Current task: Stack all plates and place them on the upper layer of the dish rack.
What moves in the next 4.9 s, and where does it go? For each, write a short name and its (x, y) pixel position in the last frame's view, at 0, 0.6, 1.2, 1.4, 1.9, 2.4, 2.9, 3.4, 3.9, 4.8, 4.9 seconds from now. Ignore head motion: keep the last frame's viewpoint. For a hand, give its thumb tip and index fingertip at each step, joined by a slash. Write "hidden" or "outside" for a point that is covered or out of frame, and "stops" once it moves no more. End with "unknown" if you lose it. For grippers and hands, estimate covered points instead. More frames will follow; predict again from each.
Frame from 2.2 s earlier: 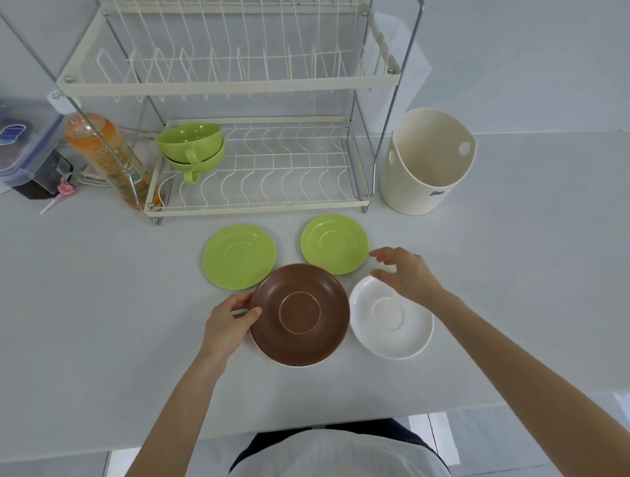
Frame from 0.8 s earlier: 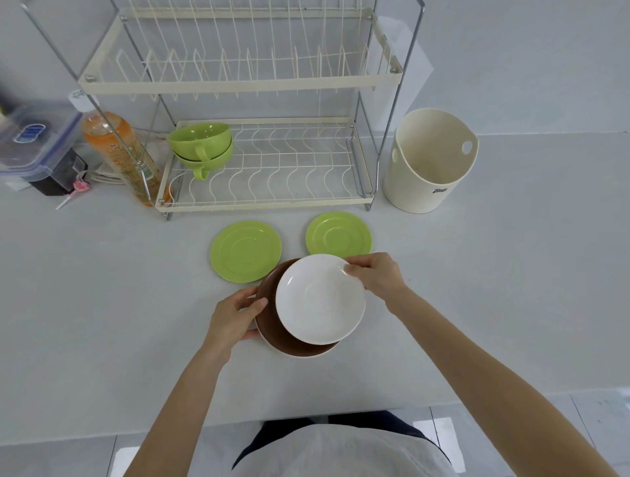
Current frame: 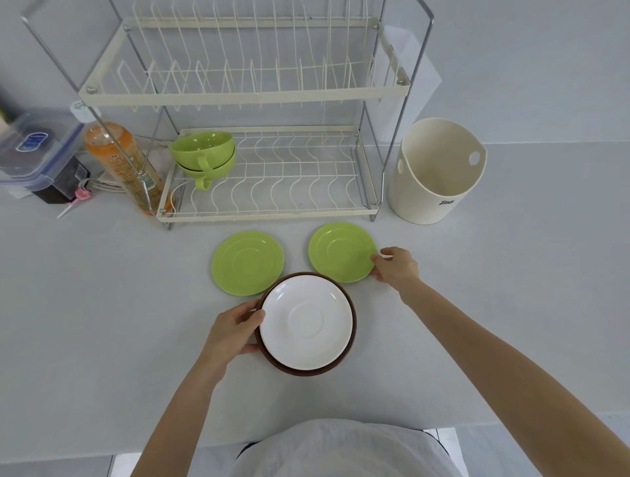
brown saucer: (306, 324) (306, 323) (306, 324) (306, 323) (306, 324) (306, 323) (306, 324) (305, 323) (305, 323) (310, 320) (313, 310)
white saucer: (306, 322) (306, 322) (305, 324) (305, 323) (306, 322) (306, 322) (305, 323) (305, 323) (305, 322) (310, 319) (313, 309)
green saucer: (343, 252) (354, 249) (320, 305) (315, 313) (306, 321) (304, 320) (305, 321) (304, 324) (305, 321) hidden hidden
green saucer: (247, 263) (247, 263) (247, 263) (247, 263) (247, 263) (246, 262) (282, 254) (321, 309) (302, 320) (310, 317) (314, 308)
left hand: (264, 310)/(267, 296) (263, 310)/(267, 296) (263, 309)/(267, 295) (266, 306)/(268, 294) (270, 312)/(270, 296) (269, 311)/(269, 296) (269, 312)/(268, 297) (268, 312)/(266, 297) (267, 307)/(268, 299) (281, 310)/(269, 301) (283, 303)/(271, 294)
right hand: (373, 255)/(379, 253) (385, 254)/(381, 253) (352, 284)/(345, 285) (344, 290)/(337, 283) (321, 266)/(321, 264) (277, 259)/(276, 255) (317, 251)/(315, 246) (354, 293)/(347, 288) (335, 308)/(337, 284) (341, 310)/(342, 306) (346, 302)/(346, 298)

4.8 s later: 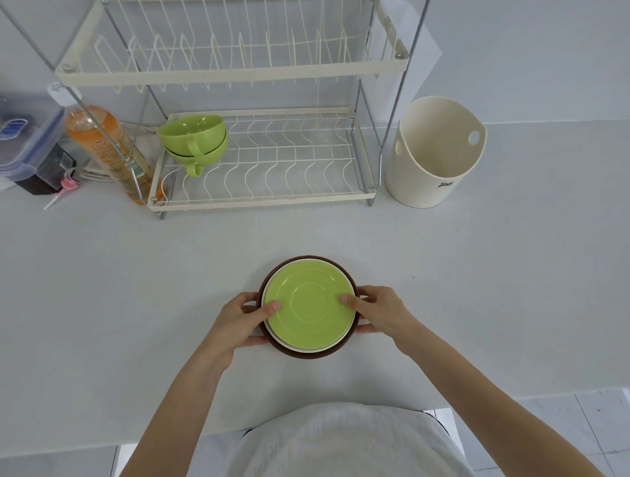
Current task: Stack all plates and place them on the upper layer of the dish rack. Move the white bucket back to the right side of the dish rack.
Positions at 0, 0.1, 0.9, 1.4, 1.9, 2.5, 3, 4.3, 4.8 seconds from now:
brown saucer: (309, 307) (311, 296) (301, 83) outside (295, 27) (296, 39) (298, 22) (296, 15) (296, 15)
white saucer: (309, 306) (311, 295) (302, 77) outside (296, 27) (297, 40) (298, 21) (296, 15) (296, 15)
green saucer: (309, 304) (312, 295) (304, 60) outside (297, 15) (298, 33) (300, 14) stops
left hand: (280, 298)/(267, 289) (281, 290)/(269, 281) (241, 46)/(233, 52) outside outside (273, 3)/(260, 4) outside (444, 160)/(420, 118) (429, 166)/(414, 139)
right hand: (340, 295)/(341, 292) (345, 287)/(345, 283) (369, 35)/(362, 61) outside (336, 3)/outside (330, 17)/outside outside (489, 152)/(503, 114) (476, 141)/(462, 136)

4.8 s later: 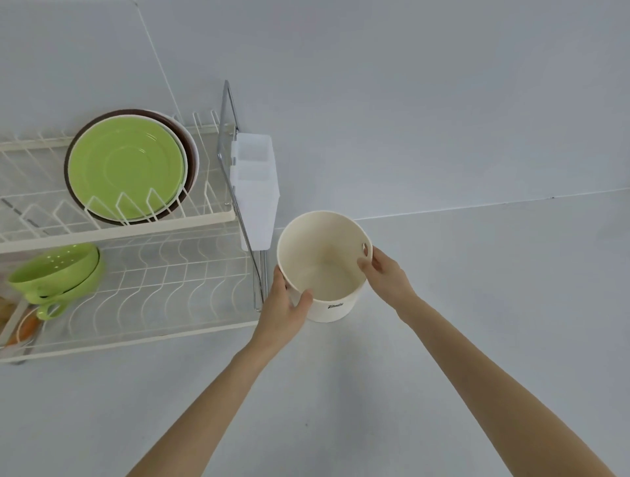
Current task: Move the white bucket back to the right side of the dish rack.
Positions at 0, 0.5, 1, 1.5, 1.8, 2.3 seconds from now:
white bucket: (324, 266) (332, 302) (243, 377) (173, 378) (179, 373) (182, 375)
left hand: (308, 292)/(294, 260) (301, 329)/(293, 289) (185, 430)/(172, 375) (113, 430)/(104, 375) (117, 422)/(108, 371) (111, 401)/(103, 353)
right hand: (361, 258)/(352, 249) (378, 294)/(360, 292) (289, 384)/(272, 356) (214, 391)/(185, 376) (217, 386)/(196, 363) (208, 369)/(217, 337)

